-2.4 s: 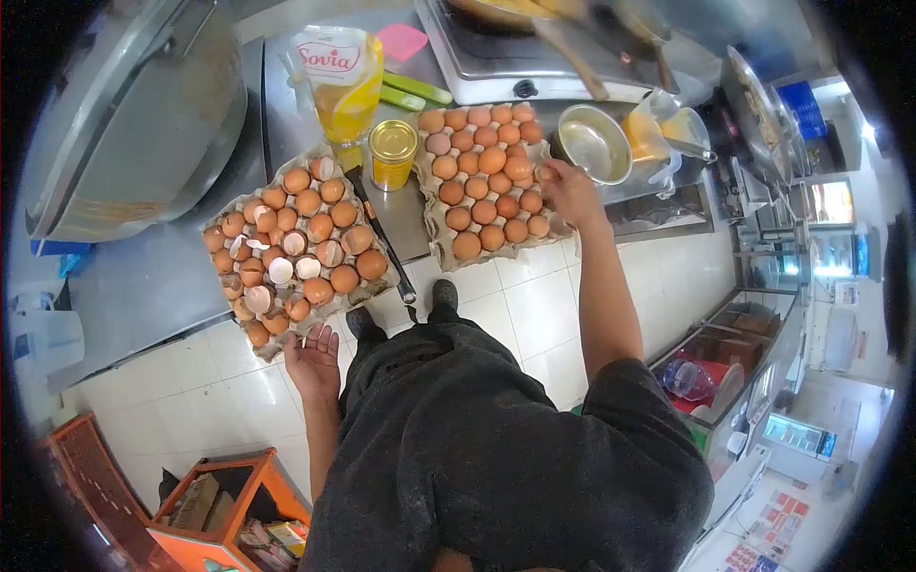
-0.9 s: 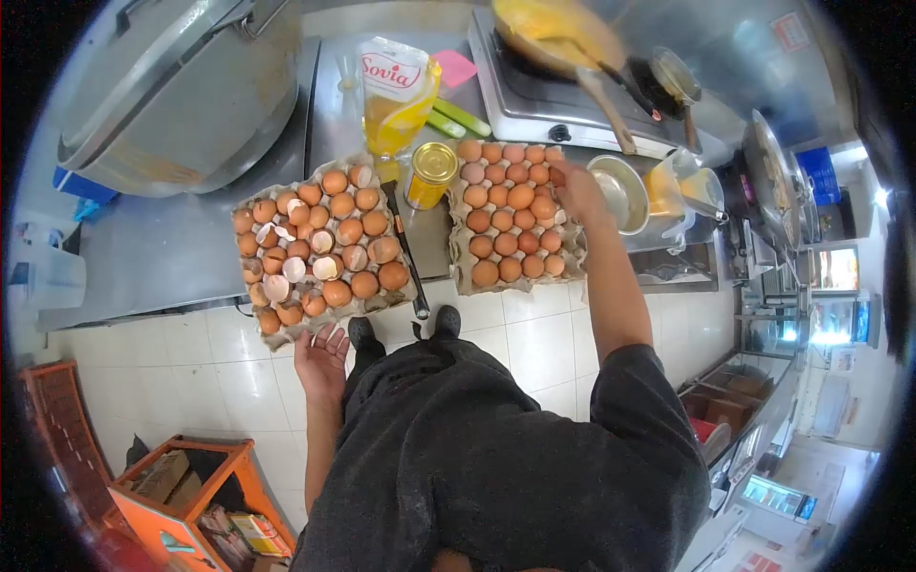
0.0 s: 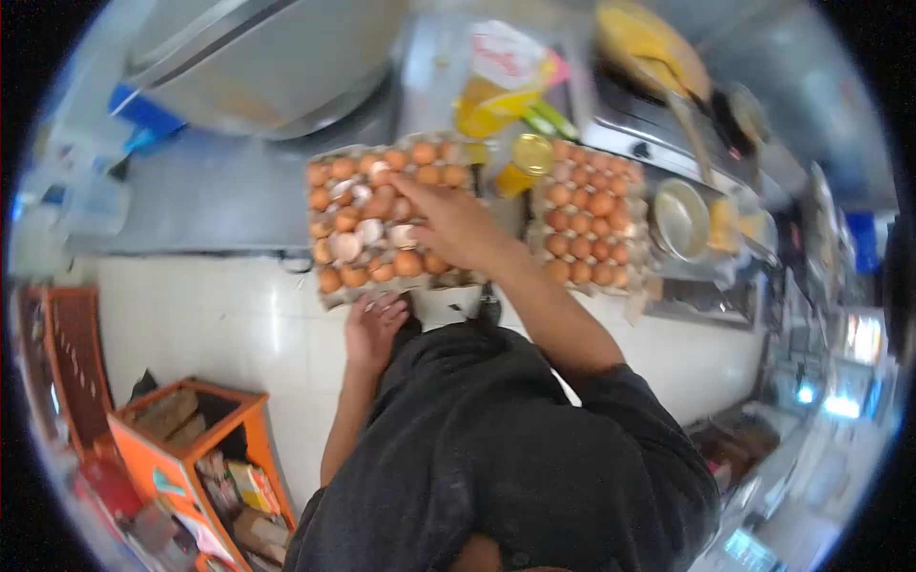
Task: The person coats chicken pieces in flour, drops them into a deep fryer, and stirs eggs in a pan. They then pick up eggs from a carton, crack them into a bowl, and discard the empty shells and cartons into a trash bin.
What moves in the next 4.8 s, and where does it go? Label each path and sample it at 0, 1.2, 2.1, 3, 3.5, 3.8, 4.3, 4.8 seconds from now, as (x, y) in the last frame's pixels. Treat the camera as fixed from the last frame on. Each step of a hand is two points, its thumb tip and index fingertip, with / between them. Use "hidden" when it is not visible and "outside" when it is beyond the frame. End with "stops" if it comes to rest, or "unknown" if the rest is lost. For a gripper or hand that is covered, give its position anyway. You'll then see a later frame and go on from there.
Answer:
light brown eggshell: (634, 172) (605, 161) (454, 230) hidden hidden hidden hidden hidden
left hand: (362, 295)/(379, 296) (370, 296)/(389, 293) (361, 292)/(375, 297) (366, 291)/(381, 292) (364, 291)/(383, 292) (355, 287)/(391, 277) (353, 288)/(386, 279) (376, 286)/(401, 273)
right hand: (418, 232)/(404, 181) (601, 173)/(607, 149) (469, 267)/(462, 237) (440, 281)/(428, 252) stops

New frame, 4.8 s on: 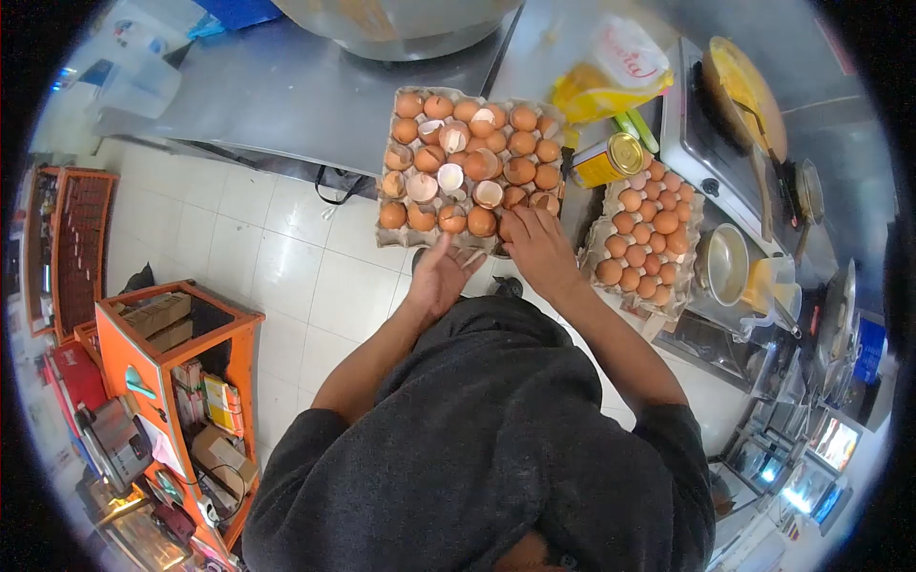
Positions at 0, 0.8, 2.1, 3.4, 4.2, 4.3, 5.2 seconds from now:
cardboard tray of eggs and empty shells: (471, 169) (467, 166) (434, 156) (453, 166) (445, 161) (441, 160) (454, 163)
left hand: (443, 231)/(468, 226) (448, 282)/(458, 266) (398, 122)/(396, 118) (405, 95)/(411, 112) (387, 89)/(405, 106) (390, 99)/(402, 108) (392, 115)/(397, 112)
right hand: (510, 245)/(507, 213) (515, 236)/(510, 204) (403, 114)/(399, 91) (403, 120)/(403, 97) (400, 113)/(397, 90) (399, 115)/(395, 91) (400, 100)/(404, 88)

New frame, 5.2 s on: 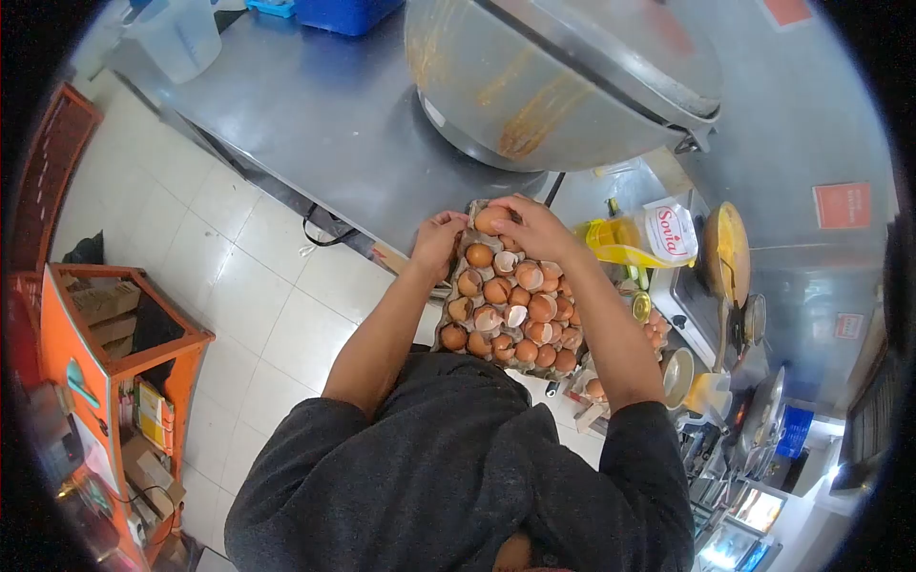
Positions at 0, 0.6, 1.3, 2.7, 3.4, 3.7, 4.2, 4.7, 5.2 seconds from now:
brown egg with cracked shell: (492, 219) (612, 272) (690, 404) (700, 430) (702, 436) (697, 432) (655, 412) (648, 396) (653, 401)
left hand: (463, 221)/(466, 218) (467, 229)/(471, 212) (412, 295)/(411, 282) (459, 336)/(463, 324) (461, 336)/(465, 324) (456, 337)/(461, 323) (456, 350)/(474, 342) (462, 344)/(466, 344) (527, 356)/(526, 347)
right hand: (494, 224)/(494, 208) (637, 269)/(603, 264) (693, 410)/(685, 398) (697, 436)/(701, 415) (696, 444)/(704, 421) (691, 436)/(700, 421) (651, 413)/(660, 409) (646, 397)/(654, 393) (576, 372)/(590, 350)

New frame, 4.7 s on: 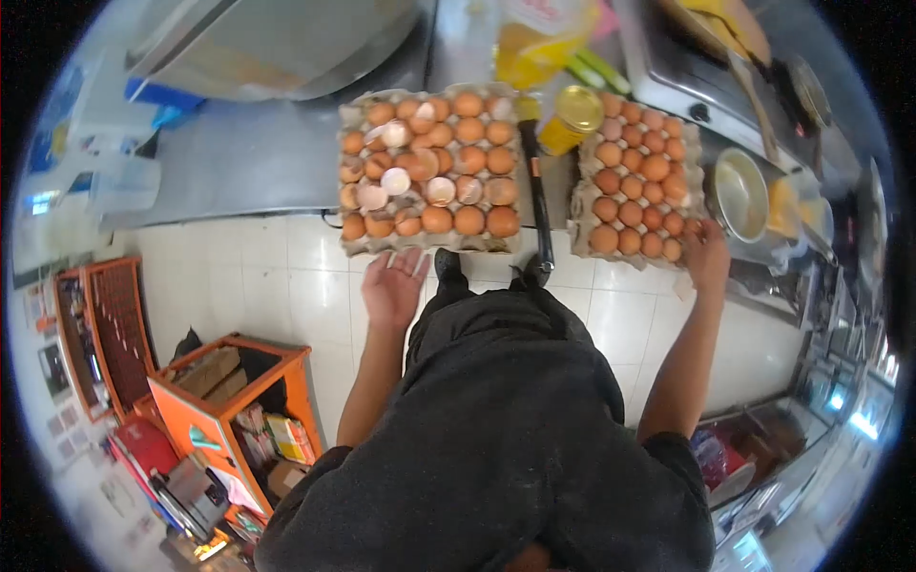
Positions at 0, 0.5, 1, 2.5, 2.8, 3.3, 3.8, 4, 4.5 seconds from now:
left hand: (383, 254)/(390, 252) (455, 235)/(461, 225) (443, 226)/(453, 219) (440, 221)/(452, 213) (441, 220)/(455, 212) (479, 236)/(479, 218) (478, 244)/(470, 223) (478, 245)/(470, 229) (476, 243)/(472, 236)
right hand: (691, 230)/(704, 221) (511, 228)/(509, 192) (492, 244)/(497, 192) (514, 230)/(511, 213) (516, 226)/(508, 211) (510, 236)/(519, 205) (490, 242)/(480, 204) (487, 243)/(477, 206) (490, 238)/(489, 195)

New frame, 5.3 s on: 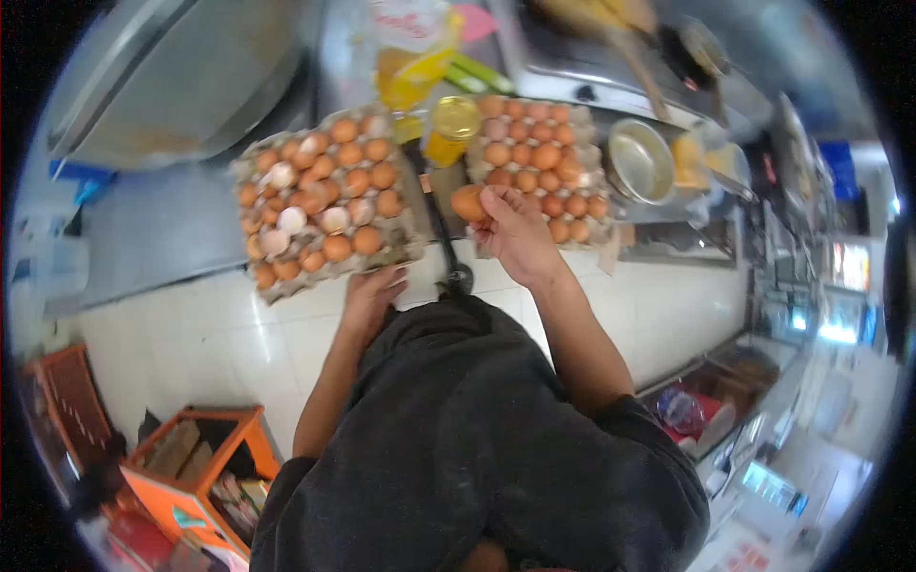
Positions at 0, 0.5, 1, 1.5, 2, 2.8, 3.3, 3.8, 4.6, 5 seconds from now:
brown egg: (469, 203) (608, 179) (591, 156) stops
left hand: (390, 268)/(396, 261) (367, 267)/(373, 262) (342, 277)/(347, 274) (332, 278)/(340, 275) (330, 278)/(338, 278) (328, 282)/(334, 281) (324, 282)/(332, 281) (354, 265)/(356, 253) (352, 257)/(360, 249) (359, 255)/(364, 242)
right hand: (495, 190)/(484, 192) (601, 184)/(620, 167) (595, 162)/(601, 148) (592, 182)/(597, 182) (592, 184)/(594, 181) (585, 185)/(588, 186) (593, 177)/(602, 181) (359, 194)/(365, 181) (376, 263)/(365, 219) (385, 256)/(387, 236)

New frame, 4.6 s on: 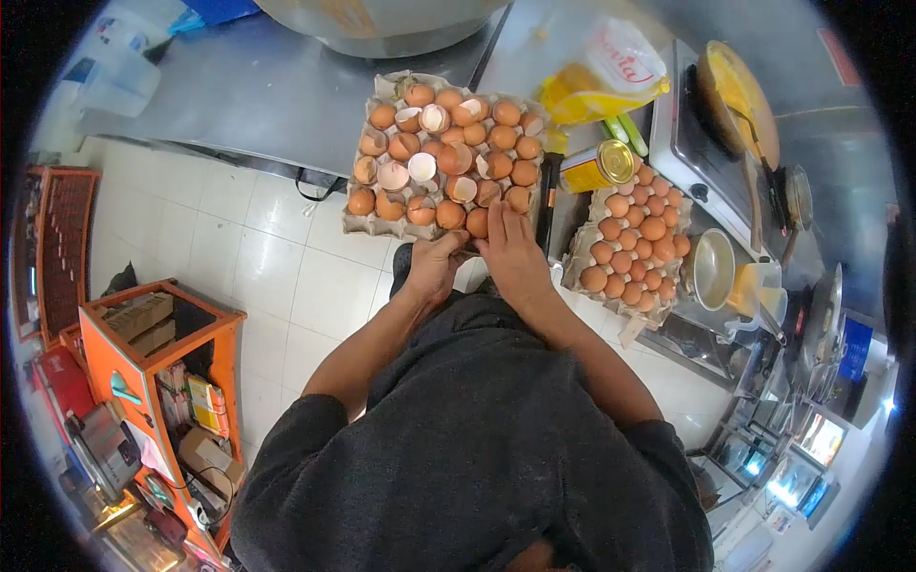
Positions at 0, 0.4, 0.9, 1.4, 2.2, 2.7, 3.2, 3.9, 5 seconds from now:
cardboard tray of eggs and empty shells: (447, 157) (449, 163) (454, 173) (458, 171) (461, 172) (455, 170) (453, 172) (460, 170) (460, 170)
brown egg: (479, 222) (479, 222) (479, 222) (479, 222) (479, 222) (494, 223) (493, 222) (613, 232) (675, 268)
left hand: (463, 230)/(470, 226) (472, 231)/(477, 222) (479, 233)/(480, 225) (480, 231)/(479, 220) (476, 230)/(478, 221) (479, 233)/(479, 221) (477, 234)/(480, 225) (479, 234)/(480, 224) (440, 236)/(445, 232)
right hand: (482, 247)/(499, 204) (497, 245)/(510, 229) (505, 244)/(515, 233) (511, 244)/(520, 235) (518, 245)/(524, 235) (497, 248)/(505, 210) (493, 241)/(502, 205) (631, 245)/(622, 215) (676, 265)/(682, 267)

